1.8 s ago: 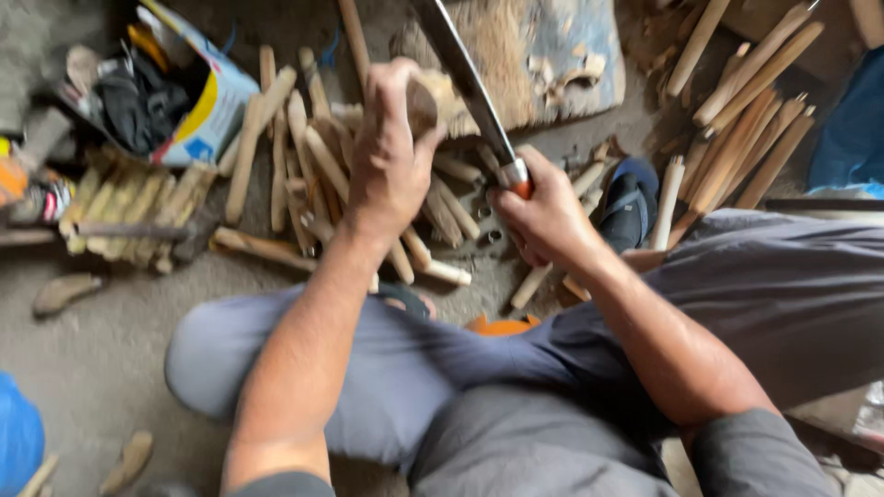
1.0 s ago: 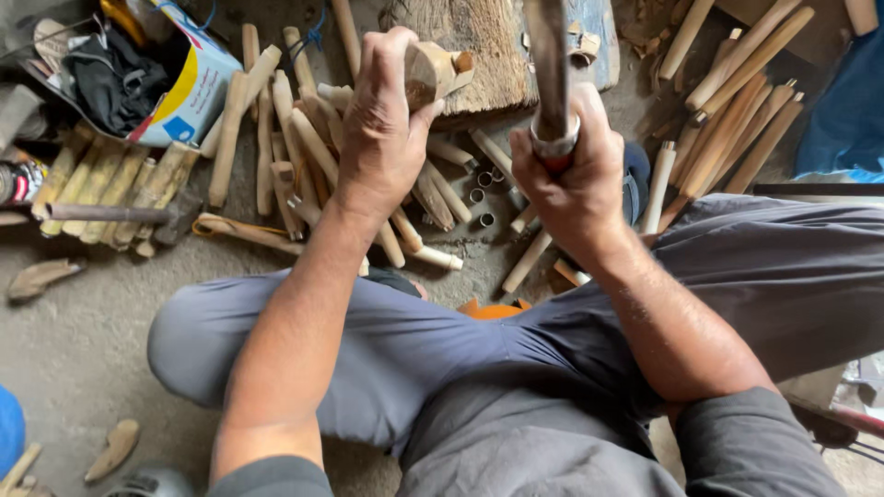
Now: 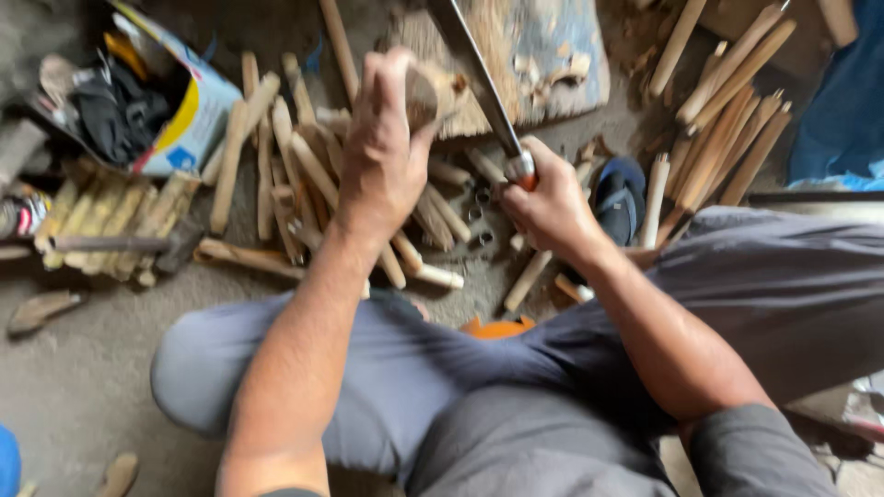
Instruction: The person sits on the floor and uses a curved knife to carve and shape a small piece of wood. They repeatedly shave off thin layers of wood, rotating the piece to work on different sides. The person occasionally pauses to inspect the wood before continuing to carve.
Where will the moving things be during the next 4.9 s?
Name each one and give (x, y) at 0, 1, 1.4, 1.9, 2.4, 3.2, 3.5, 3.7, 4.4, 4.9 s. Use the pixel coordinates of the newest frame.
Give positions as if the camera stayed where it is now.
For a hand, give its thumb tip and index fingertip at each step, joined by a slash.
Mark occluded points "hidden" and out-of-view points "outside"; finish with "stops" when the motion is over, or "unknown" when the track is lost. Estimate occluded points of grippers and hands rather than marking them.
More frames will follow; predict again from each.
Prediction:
long knife with orange handle: (488, 94) (485, 96) (477, 92) (500, 86) (520, 67) (481, 78) (435, 87) (451, 83) (499, 87) (483, 95)
curved wooden handle piece with metal ferrule: (428, 95) (432, 91) (429, 79) (422, 84) (405, 94) (424, 84) (418, 91) (419, 90) (421, 88) (429, 90)
left hand: (443, 102)/(420, 37) (440, 113)/(420, 53) (438, 114)/(422, 52) (435, 109)/(405, 42) (382, 127)/(340, 75) (443, 116)/(403, 59) (437, 118)/(398, 59) (436, 116)/(397, 59) (440, 121)/(399, 67) (445, 119)/(407, 64)
right hand: (511, 175)/(514, 167) (506, 181)/(515, 169) (497, 174)/(502, 163) (505, 170)/(510, 158) (521, 167)/(530, 160) (508, 173)/(528, 160) (478, 178)/(488, 157) (501, 174)/(515, 159) (498, 173)/(510, 157) (496, 169)/(509, 153)

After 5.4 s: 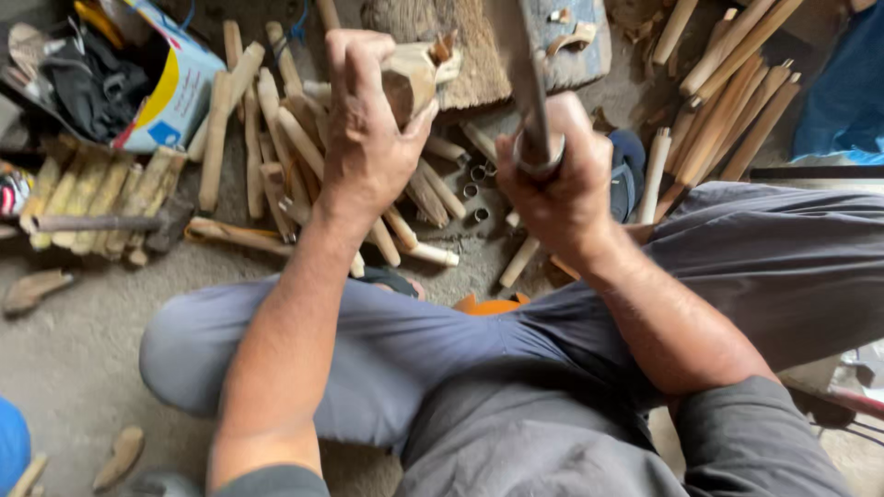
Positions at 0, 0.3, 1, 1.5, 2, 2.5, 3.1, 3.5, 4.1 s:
long knife with orange handle: (528, 76) (463, 87) (487, 89) (471, 99) (487, 83) (491, 77) (485, 59) (482, 62) (487, 72)
curved wooden handle piece with metal ferrule: (413, 76) (403, 90) (416, 96) (414, 105) (423, 84) (410, 81) (385, 97) (388, 103) (388, 78)
left hand: (429, 123)/(386, 74) (428, 119)/(384, 69) (439, 108)/(397, 63) (433, 115)/(399, 64) (439, 113)/(403, 62) (427, 116)/(386, 67) (319, 103)/(319, 54) (323, 111)/(321, 49) (393, 126)/(348, 40)
right hand: (503, 164)/(523, 157) (480, 190)/(483, 174) (513, 167)/(523, 161) (499, 178)/(504, 168) (506, 169)/(515, 162) (506, 168)/(511, 160) stops

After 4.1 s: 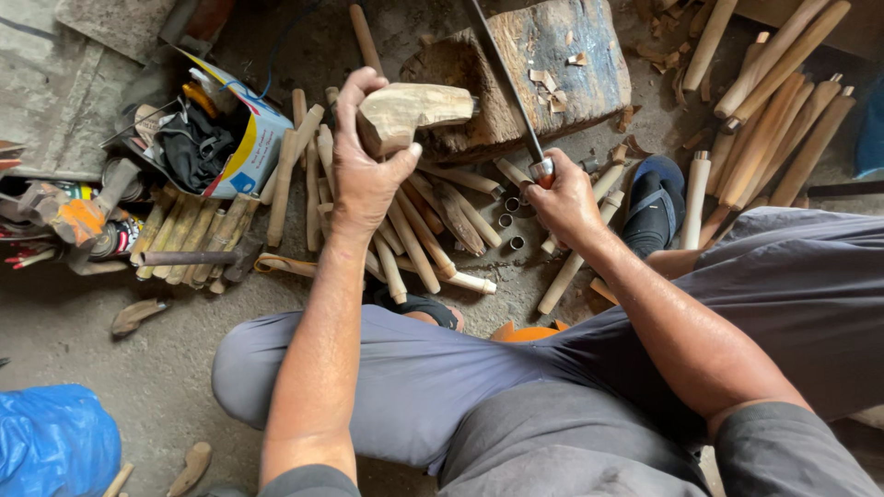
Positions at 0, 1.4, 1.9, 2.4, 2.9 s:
long knife with orange handle: (511, 94) (542, 88) (490, 113) (452, 120) (461, 110)
curved wooden handle piece with metal ferrule: (412, 110) (401, 116) (412, 113) (425, 127) (429, 114)
left hand: (419, 152)/(375, 81) (354, 151)/(327, 82) (428, 140)/(385, 92) (440, 144)/(405, 93) (441, 136)/(409, 91)
right hand: (529, 185)/(535, 172) (538, 178)/(555, 168) (521, 201)/(532, 190) (505, 194)/(512, 177) (508, 188)/(516, 172)

